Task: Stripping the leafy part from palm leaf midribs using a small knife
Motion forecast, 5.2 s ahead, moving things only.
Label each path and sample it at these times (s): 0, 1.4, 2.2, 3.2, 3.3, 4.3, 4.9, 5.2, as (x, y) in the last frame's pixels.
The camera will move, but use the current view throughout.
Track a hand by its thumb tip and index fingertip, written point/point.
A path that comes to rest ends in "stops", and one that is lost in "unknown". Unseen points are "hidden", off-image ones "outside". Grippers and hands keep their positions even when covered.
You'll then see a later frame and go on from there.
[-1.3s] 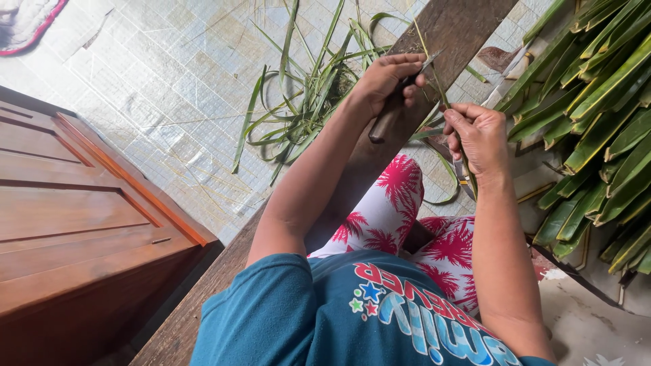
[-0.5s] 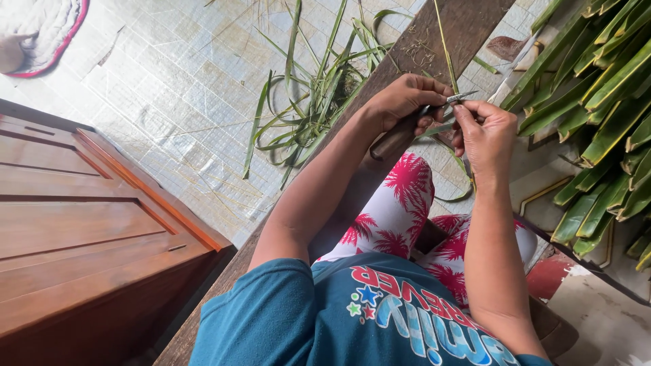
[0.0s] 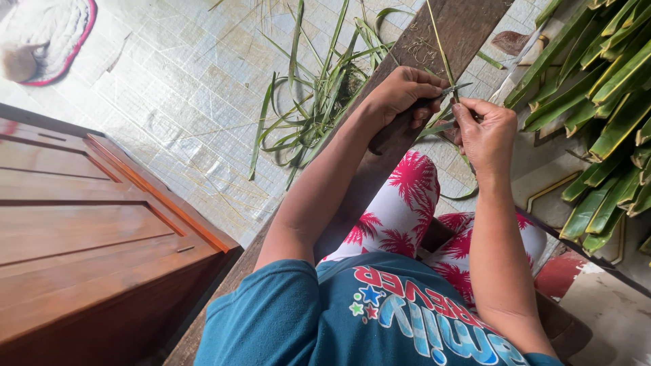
small knife with a dark wooden handle: (411, 116) (385, 102) (407, 125) (402, 122) (400, 121) (396, 118) (402, 125) (401, 123)
left hand: (437, 91)/(444, 87) (407, 59)/(416, 51) (436, 98)/(442, 97) (429, 98)/(436, 97) (428, 95)/(433, 95) (426, 91)/(433, 88) (430, 100)/(438, 95) (429, 99)/(437, 95)
right hand: (459, 106)/(458, 101) (452, 117)/(454, 109) (452, 121)/(456, 105) (449, 121)/(455, 103) (450, 121)/(454, 104) (449, 122)/(454, 105) (449, 119)/(448, 111) (449, 123)/(454, 110)

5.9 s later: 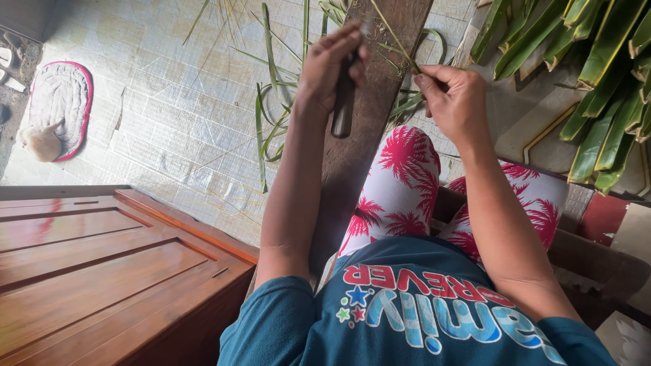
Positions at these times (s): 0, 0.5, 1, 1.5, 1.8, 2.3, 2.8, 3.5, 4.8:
small knife with a dark wooden handle: (347, 83) (374, 96) (341, 73) (369, 101) (364, 98) (341, 78) (376, 101) (375, 98) (357, 76)
palm leaflet with thin midrib: (418, 71) (419, 66) (417, 73) (407, 69) (405, 71) (408, 75) (413, 67) (413, 64) (423, 54)
left hand: (352, 34)/(360, 19) (394, 65)/(404, 56) (340, 30)/(347, 13) (389, 68)/(392, 63) (384, 66)/(388, 59) (342, 32)/(346, 22) (396, 66)/(402, 57) (397, 66)/(402, 57) (361, 55)/(361, 7)
right hand: (417, 80)/(418, 68) (423, 76)/(418, 66) (418, 82)/(413, 76) (414, 80)/(413, 73) (413, 82)/(411, 73) (411, 87)/(410, 74) (420, 72)/(415, 70) (418, 72)/(414, 75) (426, 57)/(421, 61)

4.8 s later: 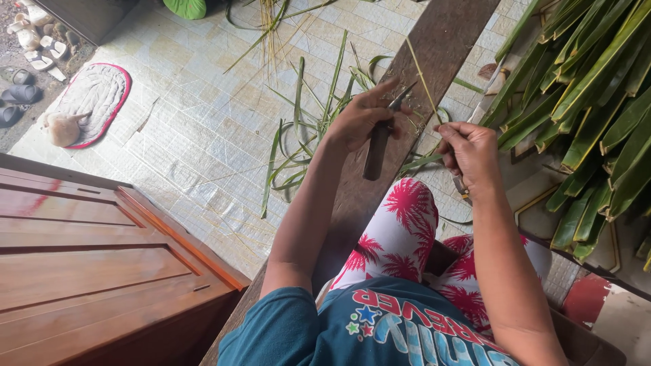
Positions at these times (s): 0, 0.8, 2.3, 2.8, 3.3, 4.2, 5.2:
small knife with a dark wooden handle: (384, 129) (388, 142) (369, 122) (400, 135) (396, 133) (407, 141) (384, 123)
palm leaflet with thin midrib: (441, 123) (432, 127) (431, 128) (430, 121) (429, 123) (439, 127) (428, 133)
left hand: (390, 113)/(397, 78) (409, 118)/(417, 112) (377, 89)/(382, 78) (415, 115)/(424, 107) (412, 109)/(422, 105) (425, 120)/(437, 114) (397, 93)/(407, 89)
right hand: (444, 126)/(439, 128) (436, 128)/(434, 132) (434, 135)/(428, 131) (433, 122)/(425, 126) (431, 129)/(426, 131) (444, 131)/(439, 137) (434, 139)/(426, 141)

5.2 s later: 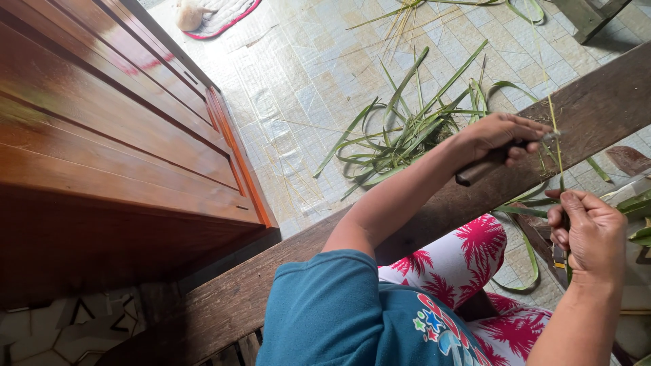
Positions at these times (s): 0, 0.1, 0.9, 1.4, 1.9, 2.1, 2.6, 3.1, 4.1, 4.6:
small knife with a dark wooden handle: (503, 154) (498, 144) (514, 167) (515, 171) (505, 158) (505, 150) (525, 173) (504, 142) (524, 177) (525, 186)
palm leaflet with thin midrib: (561, 185) (563, 186) (574, 182) (575, 178) (568, 183) (570, 184) (580, 180) (572, 186) (581, 180) (577, 180)
left hand: (539, 132)/(551, 134) (531, 114)/(545, 113) (555, 154)/(564, 158) (556, 162)/(567, 162) (546, 140)/(553, 142) (544, 124)/(552, 126) (561, 166)/(577, 165) (535, 107)/(551, 105) (562, 166)/(572, 165) (556, 174)/(566, 172)
right hand: (564, 194)/(553, 191) (565, 195)/(553, 194) (574, 189)/(564, 187) (576, 187)/(566, 184) (569, 190)/(561, 188) (569, 192)/(558, 189) (587, 187)/(574, 188) (579, 193)/(564, 193) (580, 185)/(572, 184) (573, 180)/(560, 188)

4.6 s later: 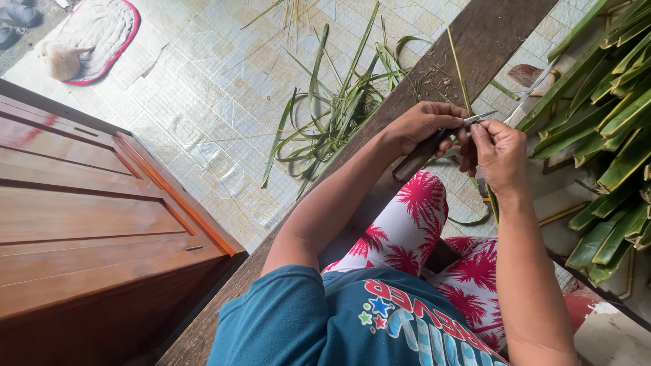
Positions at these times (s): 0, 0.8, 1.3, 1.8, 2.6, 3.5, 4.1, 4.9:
small knife with a dark wooden handle: (437, 140) (431, 136) (430, 134) (430, 132) (417, 119) (422, 124) (427, 128) (426, 131)
palm leaflet with thin midrib: (474, 123) (469, 123) (468, 122) (467, 123) (461, 124) (465, 121) (470, 119) (461, 116)
left hand: (459, 121)/(466, 116) (455, 118)/(459, 115) (455, 116)/(458, 114) (451, 114)/(456, 113) (441, 92)/(447, 90) (443, 104)/(452, 99) (451, 106)/(460, 101) (449, 109)/(451, 105)
right hand: (471, 124)/(463, 135) (467, 125)/(458, 133) (469, 124)/(458, 130) (470, 125)/(460, 129) (460, 131)/(452, 133) (466, 124)/(455, 127) (466, 120)/(458, 119) (459, 122)/(454, 123)

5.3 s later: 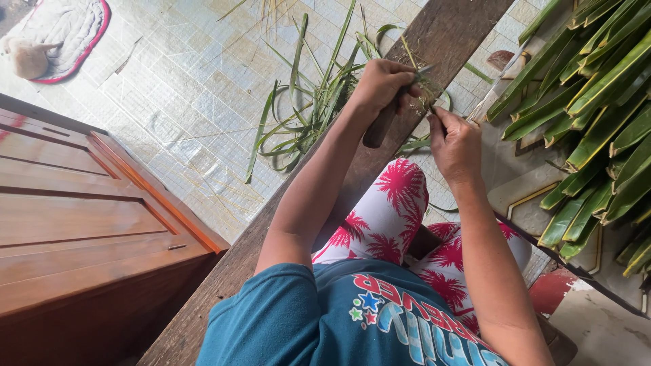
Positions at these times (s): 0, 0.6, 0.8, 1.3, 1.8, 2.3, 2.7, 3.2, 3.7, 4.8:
small knife with a dark wooden handle: (392, 105) (408, 116) (405, 116) (392, 102) (404, 114) (387, 87) (404, 117) (389, 98) (406, 116) (394, 105)
palm leaflet with thin midrib: (432, 108) (444, 106) (442, 106) (440, 106) (443, 105) (442, 105) (447, 104) (441, 105) (448, 103) (443, 104)
left hand: (412, 75)/(418, 74) (431, 99)/(435, 95) (428, 98)/(434, 97) (413, 75)/(419, 68) (426, 95)/(435, 91) (400, 51)/(408, 44) (429, 101)/(440, 94) (410, 68)/(420, 60) (432, 98)/(442, 92) (422, 81)/(433, 76)
right hand: (434, 120)/(434, 108) (444, 113)/(446, 101) (443, 116)/(446, 102) (440, 118)/(443, 103) (443, 115)/(447, 100) (440, 116)/(444, 102) (444, 113)/(450, 102) (439, 117)/(443, 105) (443, 111)/(446, 104) (438, 114)/(440, 108)

